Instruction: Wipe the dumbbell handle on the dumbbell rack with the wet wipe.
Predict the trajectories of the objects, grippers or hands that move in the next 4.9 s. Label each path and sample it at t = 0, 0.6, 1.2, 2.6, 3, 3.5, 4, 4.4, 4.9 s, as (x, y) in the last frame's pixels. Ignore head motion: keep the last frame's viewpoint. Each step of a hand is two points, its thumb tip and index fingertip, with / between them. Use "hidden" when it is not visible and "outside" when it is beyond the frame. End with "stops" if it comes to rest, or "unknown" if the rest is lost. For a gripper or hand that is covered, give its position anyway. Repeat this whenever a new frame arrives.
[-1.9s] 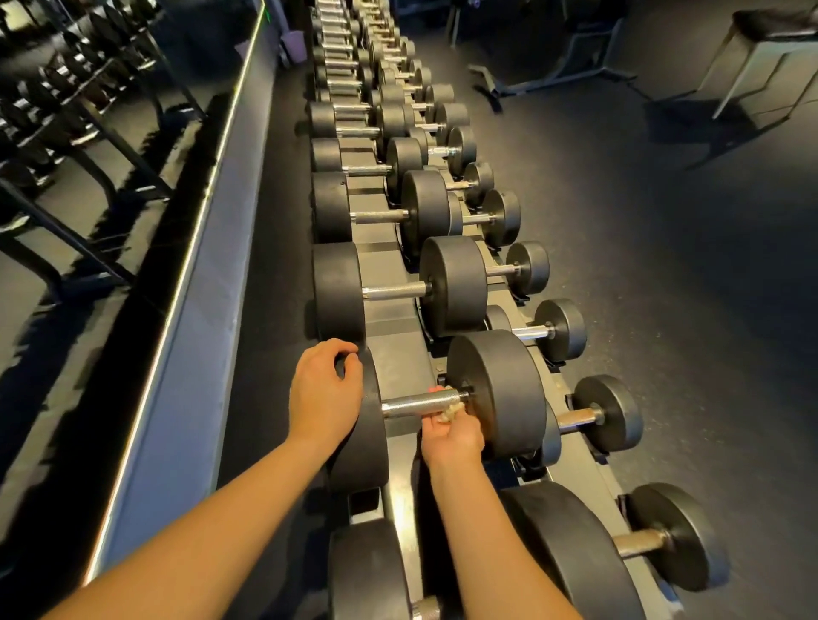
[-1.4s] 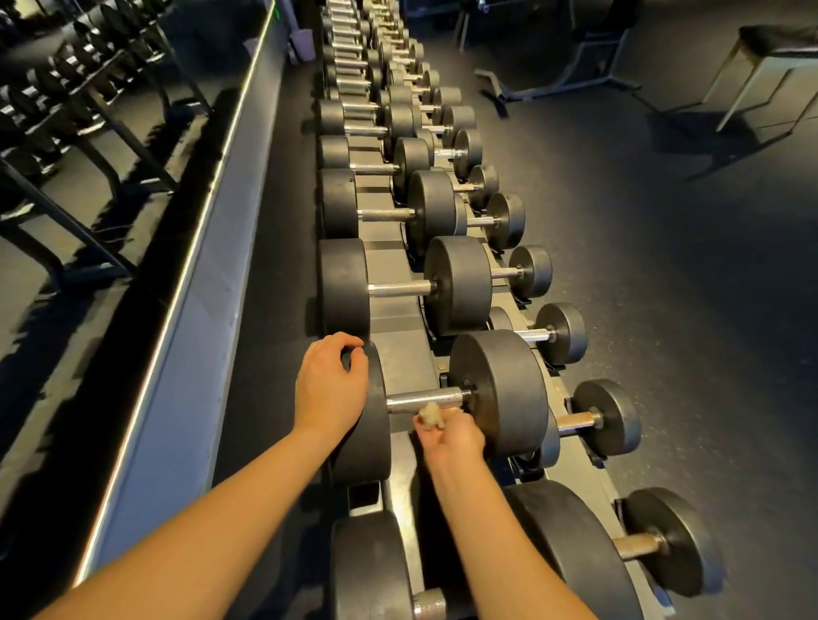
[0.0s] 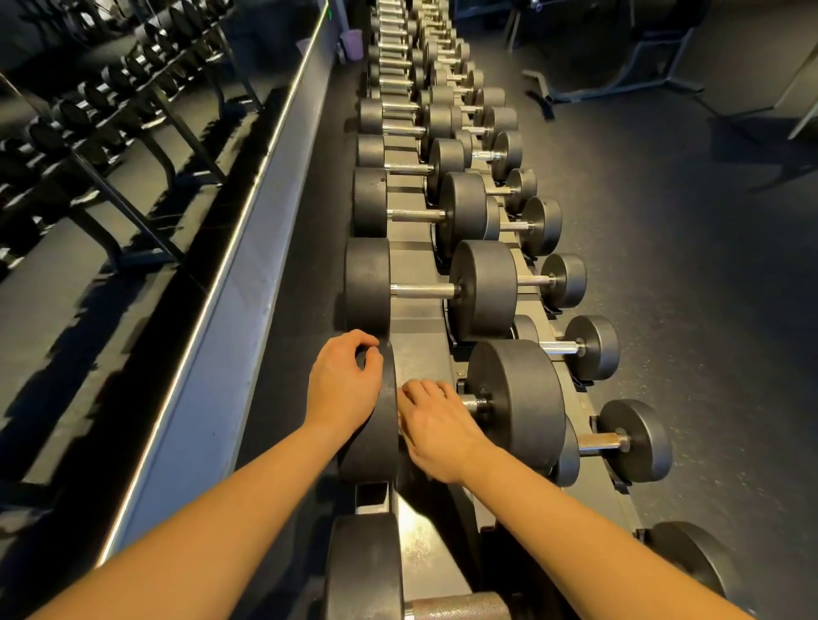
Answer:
crumpled wet wipe: hidden hidden (429, 412) hidden (406, 404) (434, 419) (421, 367) (359, 290) (425, 257)
left hand: (371, 347)/(378, 338) (372, 347)/(375, 339) (372, 347)/(378, 340) (372, 346)/(375, 339) (373, 346)/(378, 338) (372, 346)/(376, 339) (365, 359)/(377, 334) (346, 292)/(355, 300) (387, 237)/(392, 242)
right hand: (403, 426)/(401, 405) (463, 417)/(469, 399) (452, 423)/(439, 402) (435, 396)/(438, 388) (424, 428)/(416, 406) (441, 420)/(433, 414) (416, 384)/(405, 378) (360, 299)/(369, 284) (430, 255)/(427, 253)

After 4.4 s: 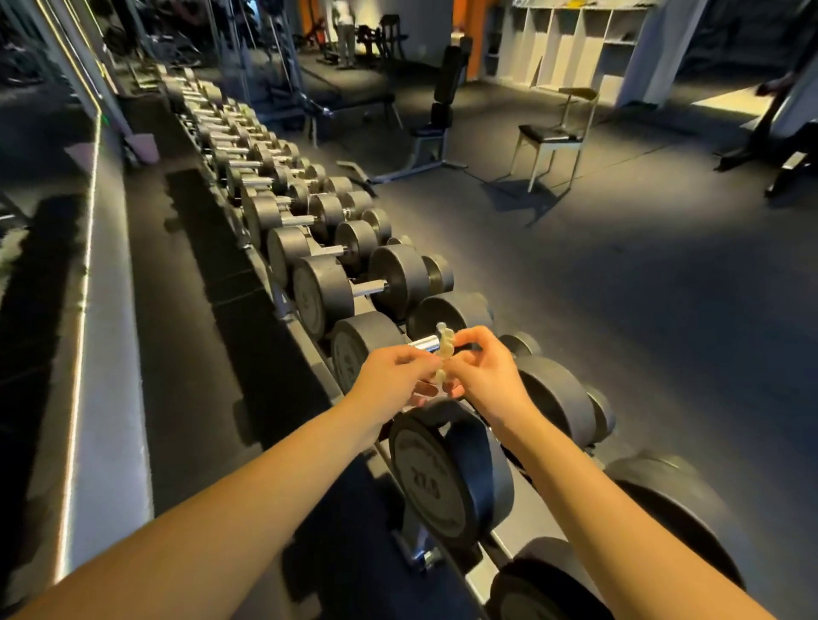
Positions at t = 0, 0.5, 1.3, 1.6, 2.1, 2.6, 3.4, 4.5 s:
crumpled wet wipe: (442, 350) (432, 315) hidden hidden hidden hidden hidden (431, 351)
left hand: (437, 355)/(444, 360) (392, 308)/(398, 311) (379, 307)/(387, 313) stops
right hand: (441, 359)/(446, 343) (436, 312)/(431, 312) (392, 343)/(390, 352) (403, 354)/(402, 349) (398, 350)/(392, 350) (405, 349)/(396, 350) (388, 349)/(385, 350) (423, 360)/(422, 353)

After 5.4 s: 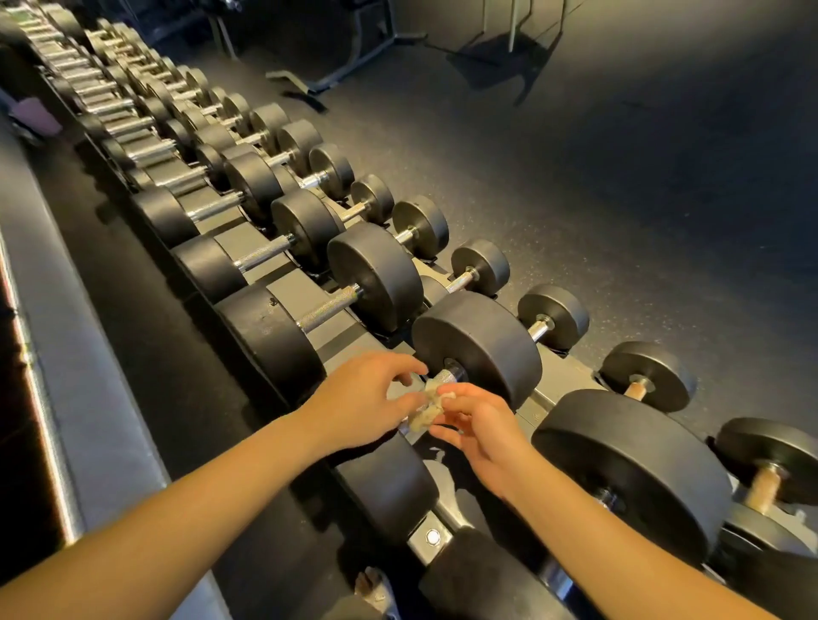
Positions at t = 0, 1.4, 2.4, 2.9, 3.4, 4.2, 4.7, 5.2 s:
crumpled wet wipe: (429, 407) (456, 390) (459, 385) (453, 402) (448, 396) (416, 388) (435, 419) (421, 391)
left hand: (425, 390)/(427, 369) (464, 374)/(443, 376) (457, 356)/(457, 377) (463, 325)/(474, 287) (464, 324)/(476, 285) (463, 325)/(475, 287) (437, 330)/(454, 296) (383, 367)/(372, 379)
right hand: (443, 404)/(433, 394) (506, 300)/(498, 300) (462, 399)/(464, 393) (453, 400)/(439, 404) (457, 390)/(448, 403) (422, 385)/(421, 389) (437, 425)/(424, 413) (427, 382)/(422, 383)

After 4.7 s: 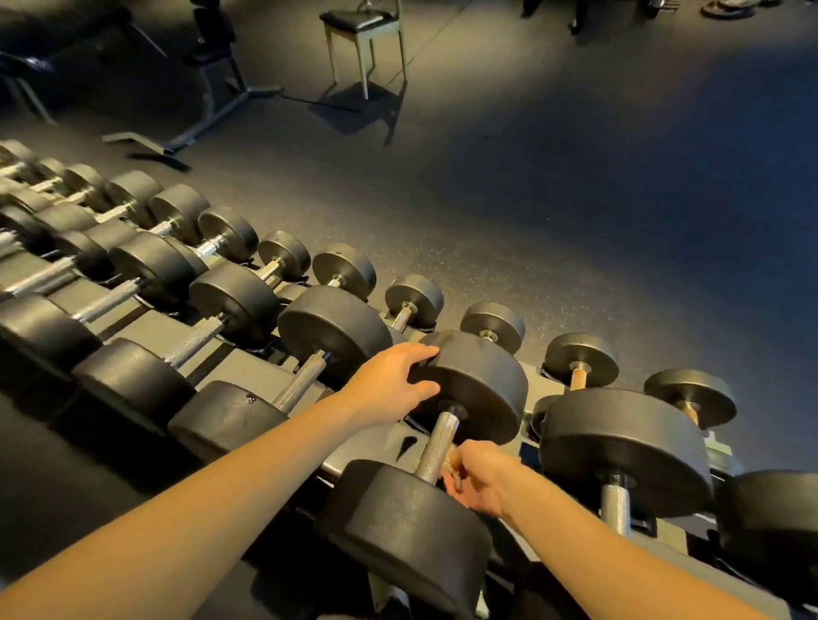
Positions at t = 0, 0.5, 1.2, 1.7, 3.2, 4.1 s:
crumpled wet wipe: (449, 465) (433, 443) (412, 438) (397, 435) (278, 386) (299, 407)
left hand: (436, 378)/(437, 340) (396, 432)/(384, 448) (331, 437)/(327, 426) (217, 376)/(207, 368) (203, 373)/(218, 370) (205, 370)/(219, 371)
right hand: (453, 470)/(436, 463) (436, 431)/(432, 434) (419, 476)/(415, 484) (400, 422)/(398, 433) (285, 390)/(280, 375) (304, 426)/(294, 416)

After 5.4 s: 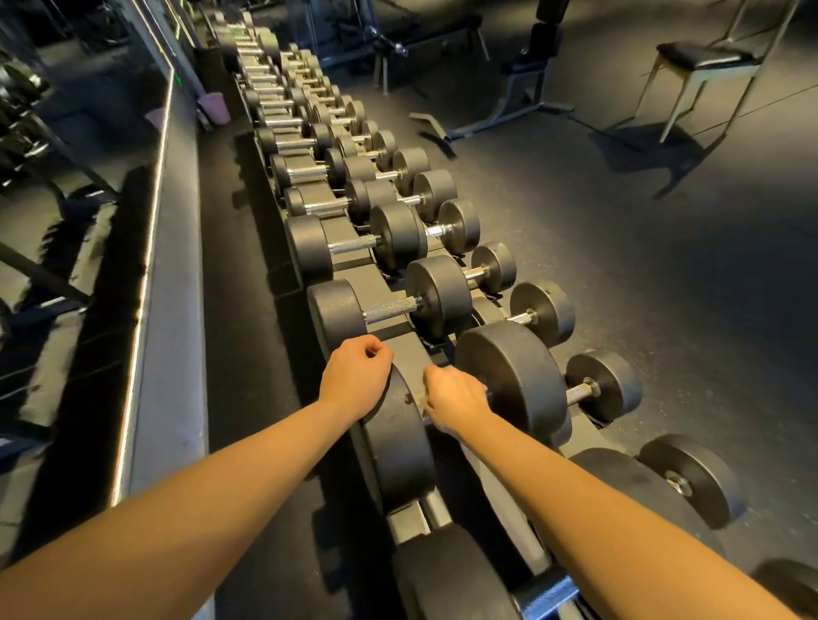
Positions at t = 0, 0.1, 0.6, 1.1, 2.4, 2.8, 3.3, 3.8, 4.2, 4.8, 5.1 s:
crumpled wet wipe: hidden hidden hidden (458, 422) (477, 390) (476, 406) (481, 381) (472, 387) (478, 400) (469, 392) (473, 394)
left hand: (385, 347)/(393, 355) (385, 347)/(393, 355) (385, 345)/(392, 355) (387, 345)/(393, 356) (462, 387)/(461, 385) (468, 388)/(463, 388) (476, 384)/(474, 381) (466, 382)/(463, 385) (481, 388)/(476, 387) (472, 394)/(480, 416) (478, 392)/(482, 413)
right hand: (426, 404)/(429, 386) (411, 403)/(413, 408) (412, 412)/(412, 409) (453, 420)/(454, 413) (488, 385)/(500, 402) (480, 405)/(482, 413) (482, 392)/(473, 395) (478, 391)/(471, 388) (530, 361)/(521, 358) (540, 337)/(534, 344) (538, 338)/(533, 345)

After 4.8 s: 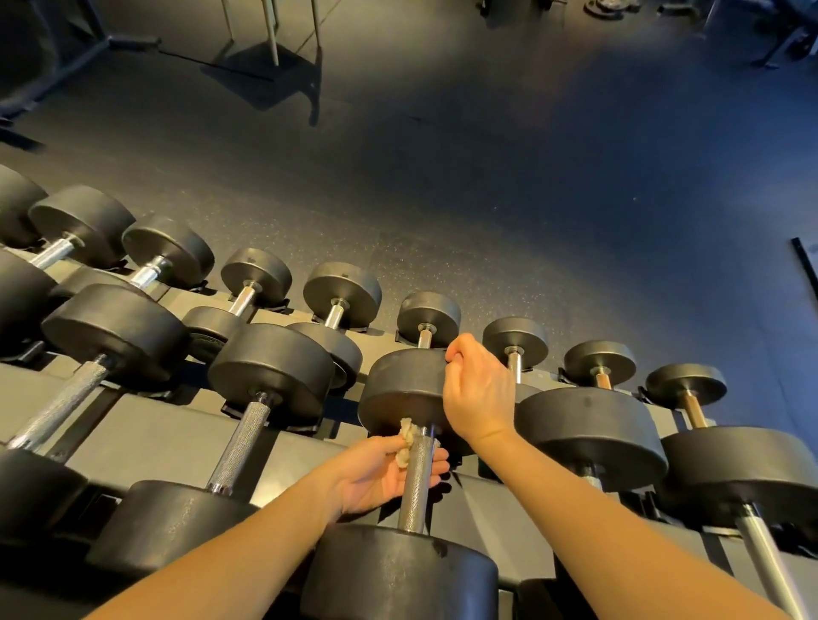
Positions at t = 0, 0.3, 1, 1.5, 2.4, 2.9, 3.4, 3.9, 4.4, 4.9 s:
crumpled wet wipe: (406, 442) (409, 440) (396, 463) (412, 457) (430, 475) (407, 451) (398, 484) (432, 510) (423, 504) (414, 497)
left hand: (413, 442)/(435, 453) (413, 435)/(431, 448) (401, 465)/(405, 475) (420, 446)/(412, 458) (447, 481)/(436, 481) (413, 442)/(422, 443) (398, 494)/(409, 496) (444, 525)/(413, 519) (434, 443)/(431, 438) (411, 487)/(409, 492)

